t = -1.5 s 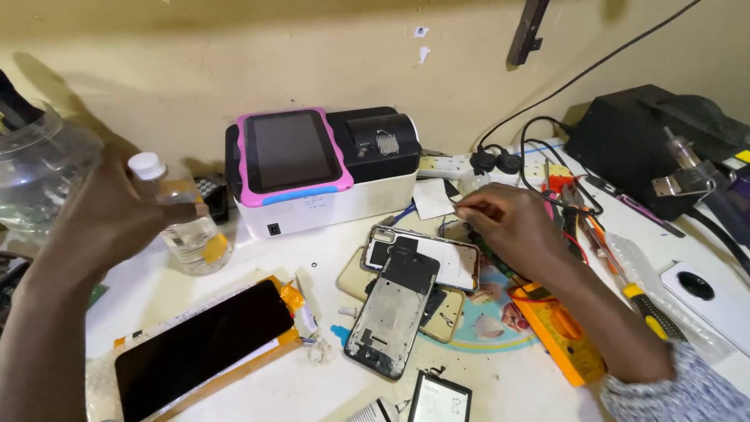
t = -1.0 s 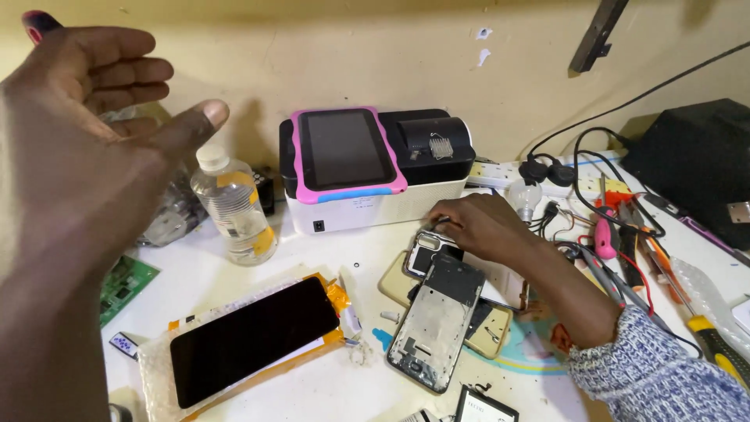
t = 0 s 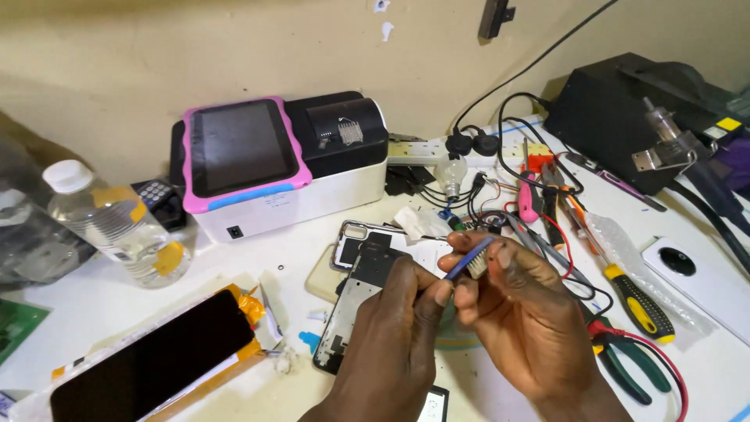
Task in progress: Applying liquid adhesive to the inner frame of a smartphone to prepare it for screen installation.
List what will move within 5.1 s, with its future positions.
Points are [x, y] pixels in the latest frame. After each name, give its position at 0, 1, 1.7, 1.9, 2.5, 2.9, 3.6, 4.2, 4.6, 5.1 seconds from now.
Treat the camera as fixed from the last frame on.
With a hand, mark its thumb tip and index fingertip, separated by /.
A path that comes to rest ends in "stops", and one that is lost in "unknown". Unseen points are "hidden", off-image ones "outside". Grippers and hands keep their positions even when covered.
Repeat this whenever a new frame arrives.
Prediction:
blue toothbrush: [455, 272] [431, 262] [419, 273] [412, 275] [435, 284] [429, 280] [428, 268] [504, 218] [466, 218] [466, 218]
black and white adhesive tube: outside outside outside outside outside outside outside outside [334, 420] [517, 242]
grey and black smartphone frame: [355, 299] [355, 299] [355, 299] [355, 299] [355, 299] [355, 299] [355, 299] [355, 299] [355, 299] [365, 319]
left hand: [442, 285]/[434, 307] [423, 268]/[425, 295] [407, 288]/[422, 311] [406, 293]/[423, 305] [430, 287]/[424, 311] [417, 299]/[417, 302] [399, 301]/[407, 288] [378, 381]/[349, 368] outside/[349, 382] [370, 269]/[354, 270]
right hand: [497, 256]/[486, 263] [437, 276]/[445, 195] [441, 253]/[433, 232] [434, 268]/[420, 255] [476, 268]/[470, 241] [442, 285]/[455, 246] [464, 259]/[448, 241] [532, 242]/[541, 238] [486, 247]/[474, 253] [530, 250]/[488, 238]

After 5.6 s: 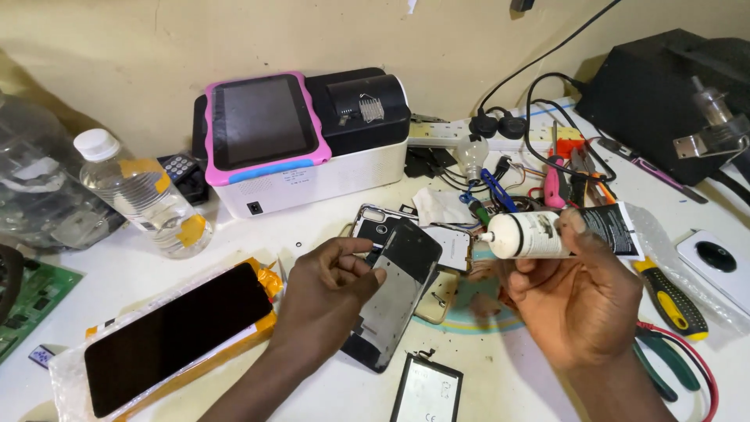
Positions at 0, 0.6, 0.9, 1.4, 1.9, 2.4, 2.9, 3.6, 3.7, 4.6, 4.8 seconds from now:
black and white adhesive tube: [560, 233] [523, 294] [532, 326] [508, 279] [514, 312] [512, 307] stops
grey and black smartphone frame: [391, 295] [365, 248] [372, 230] [371, 217] stops
left hand: [383, 273]/[375, 251] [320, 213]/[396, 218] [329, 199]/[398, 194] [383, 239]/[368, 225] [392, 243]/[389, 223] [388, 240]/[398, 235] [391, 241]/[399, 223] [389, 242]/[398, 223] [391, 243]/[400, 224] [389, 239]/[397, 221] [386, 240]/[394, 222]
right hand: [571, 226]/[560, 225] [483, 296]/[499, 260] [538, 354]/[507, 280] [472, 288]/[482, 268] [475, 314]/[488, 296] [482, 305]/[495, 297] [472, 301]/[493, 300] [470, 298]/[490, 292] [469, 299]/[490, 292] [470, 302]/[489, 295] [469, 296]/[491, 298]

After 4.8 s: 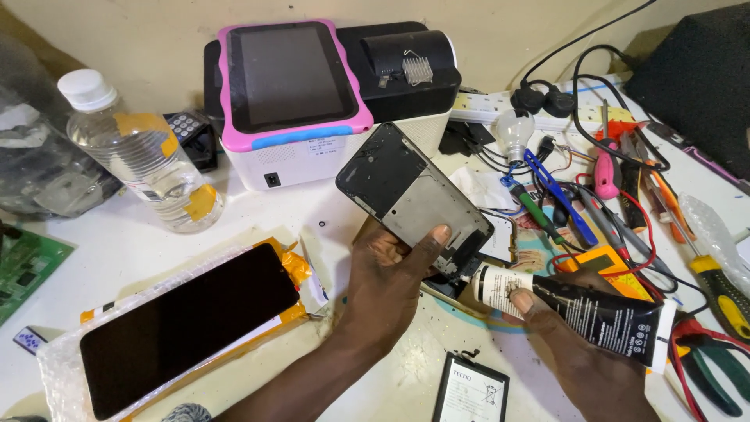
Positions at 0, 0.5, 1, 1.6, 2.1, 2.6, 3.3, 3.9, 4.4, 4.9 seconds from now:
black and white adhesive tube: [572, 309] [574, 309] [574, 309] [566, 312] [563, 312] [565, 311] [584, 298] [571, 300] stops
left hand: [443, 228]/[445, 206] [442, 226]/[449, 205] [442, 226]/[448, 208] [443, 225]/[448, 204] [444, 226]/[447, 204] [442, 226]/[450, 208] [447, 229]/[452, 206] [449, 233]/[459, 221] stops
right hand: [521, 294]/[544, 296] [526, 296]/[548, 293] [524, 299]/[545, 294] [516, 299]/[534, 300] [514, 297]/[532, 298] [517, 299]/[538, 298] [538, 297]/[568, 276] [531, 297]/[555, 294] [530, 299]/[548, 284] [532, 299]/[539, 275]

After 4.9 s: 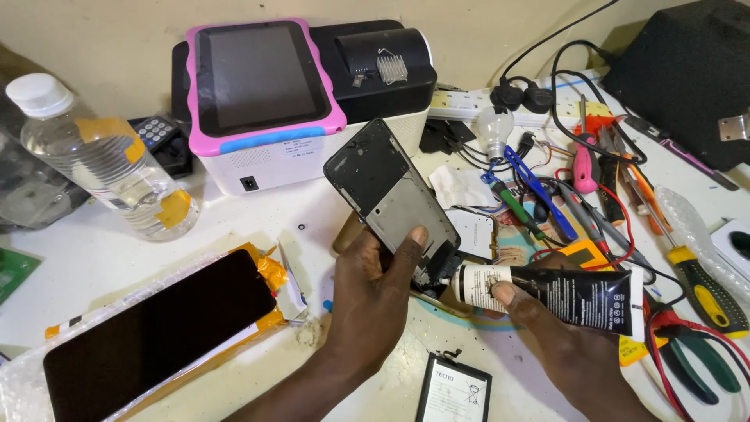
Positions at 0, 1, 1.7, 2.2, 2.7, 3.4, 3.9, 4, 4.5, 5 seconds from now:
black and white adhesive tube: [548, 294] [553, 290] [553, 289] [559, 287] [563, 283] [567, 280] [567, 280] [565, 282] [568, 279] [571, 278]
right hand: [511, 296]/[518, 271] [509, 285]/[522, 270] [512, 283]/[525, 279] [512, 277]/[530, 270] [513, 272]/[526, 269] [520, 267]/[510, 300] [520, 269]/[525, 281] [518, 272]/[530, 275] [523, 266]/[528, 269] [521, 261]/[513, 253]

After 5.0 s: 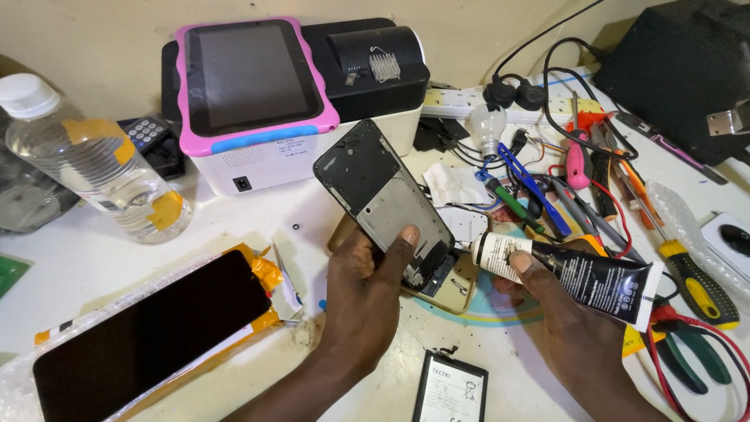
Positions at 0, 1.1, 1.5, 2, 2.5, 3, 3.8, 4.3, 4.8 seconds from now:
black and white adhesive tube: [565, 273] [566, 273] [563, 274] [547, 286] [538, 286] [539, 287] [540, 284] stops
grey and black smartphone frame: [384, 205] [387, 206] [382, 211] [407, 227] stops
left hand: [411, 228]/[419, 207] [413, 228]/[421, 207] [398, 223]/[386, 196] [413, 244]/[430, 213] [409, 243]/[427, 215] [407, 241]/[425, 205] [409, 241]/[428, 206] stops
right hand: [515, 257]/[507, 249] [520, 260]/[513, 264] [523, 270]/[512, 260] [507, 295]/[517, 287] [501, 307]/[487, 283] [506, 317]/[496, 294] [501, 285]/[503, 270] [497, 285]/[507, 259] [496, 281]/[507, 248]

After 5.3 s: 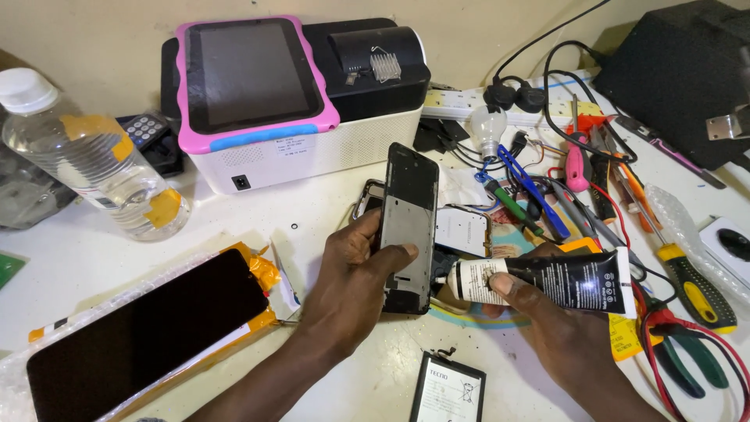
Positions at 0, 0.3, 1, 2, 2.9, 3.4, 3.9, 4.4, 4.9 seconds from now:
black and white adhesive tube: [541, 281] [541, 281] [541, 280] [546, 250] [542, 257] stops
left hand: [412, 247]/[432, 212] [410, 246]/[432, 220] [411, 248]/[432, 213] [413, 239]/[426, 206] [412, 240]/[421, 205] [413, 240]/[406, 202] [413, 241]/[432, 211] stops
right hand: [499, 279]/[510, 259] [498, 277]/[514, 261] [501, 302]/[495, 275] [509, 249]/[532, 195] [503, 257]/[499, 247] [503, 259]/[505, 242] [502, 254]/[503, 229] [499, 258]/[504, 241] [503, 255]/[506, 243]

